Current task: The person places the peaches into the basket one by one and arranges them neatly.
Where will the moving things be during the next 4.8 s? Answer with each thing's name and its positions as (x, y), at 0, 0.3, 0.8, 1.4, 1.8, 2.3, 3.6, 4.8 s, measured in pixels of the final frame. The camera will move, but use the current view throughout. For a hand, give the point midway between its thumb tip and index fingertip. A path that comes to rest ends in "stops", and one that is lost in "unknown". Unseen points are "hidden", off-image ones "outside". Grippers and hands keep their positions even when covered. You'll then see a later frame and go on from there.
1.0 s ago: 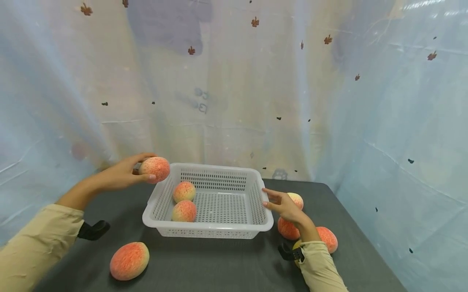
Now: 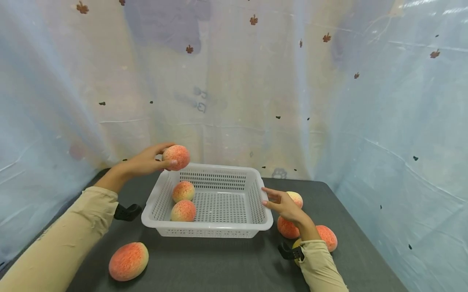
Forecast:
pink and yellow peach: (176, 157) (185, 160) (197, 161) (204, 164) (202, 170) (207, 175) (206, 189) (204, 195)
left hand: (175, 154) (183, 156) (195, 156) (202, 161) (201, 167) (205, 172) (204, 186) (198, 182)

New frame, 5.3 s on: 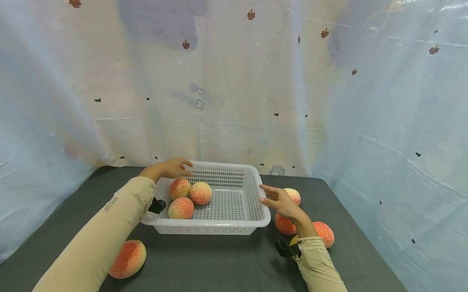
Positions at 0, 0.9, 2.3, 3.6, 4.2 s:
left hand: (189, 171) (175, 168) (136, 176) (119, 235) (123, 250)

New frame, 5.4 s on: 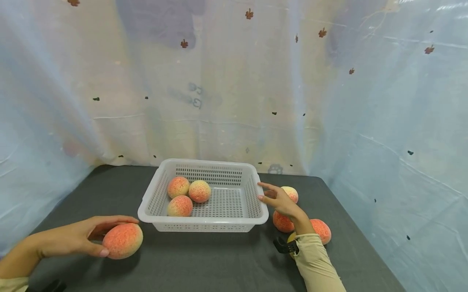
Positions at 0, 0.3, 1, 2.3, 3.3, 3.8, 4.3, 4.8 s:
large pink and yellow peach: (123, 241) (121, 234) (117, 216) (146, 198) (167, 195) (177, 195) (185, 195) (195, 200)
left hand: (119, 235) (117, 228) (113, 209) (141, 194) (164, 193) (175, 193) (183, 193) (193, 199)

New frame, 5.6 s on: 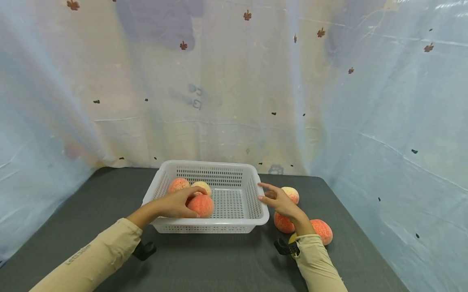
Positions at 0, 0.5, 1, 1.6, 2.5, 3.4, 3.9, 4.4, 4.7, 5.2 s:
left hand: (200, 207) (197, 211) (196, 211) (189, 198) (172, 174) (154, 164) (154, 173) (156, 181) stops
right hand: (255, 192) (255, 191) (255, 192) (255, 192) (255, 192) (255, 191) (255, 192) (255, 192) (261, 187) (272, 181)

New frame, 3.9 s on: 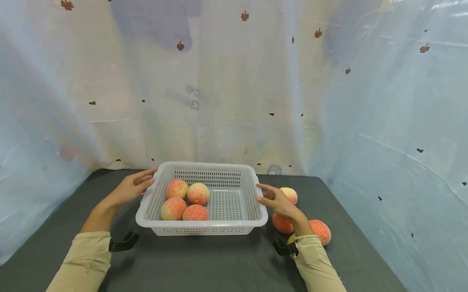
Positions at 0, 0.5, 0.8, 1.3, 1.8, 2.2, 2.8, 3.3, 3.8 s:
reddish-pink peach: (320, 233) (320, 233) (320, 233) (320, 233) (320, 233) (320, 233) (319, 233) (320, 232) (317, 216)
left hand: (152, 174) (154, 183) stops
right hand: (254, 192) (254, 192) (260, 188) (271, 182) (295, 191) (309, 212) (313, 228) (314, 224) (314, 210)

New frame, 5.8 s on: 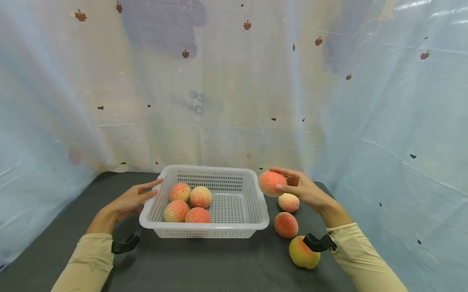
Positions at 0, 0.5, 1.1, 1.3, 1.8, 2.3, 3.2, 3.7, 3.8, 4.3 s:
reddish-pink peach: (273, 183) (256, 173) (244, 166) (239, 166) (232, 165) (228, 164) (226, 179) (223, 190) stops
right hand: (270, 178) (253, 169) (240, 162) (236, 162) (230, 160) (226, 161) (221, 175) (218, 186) stops

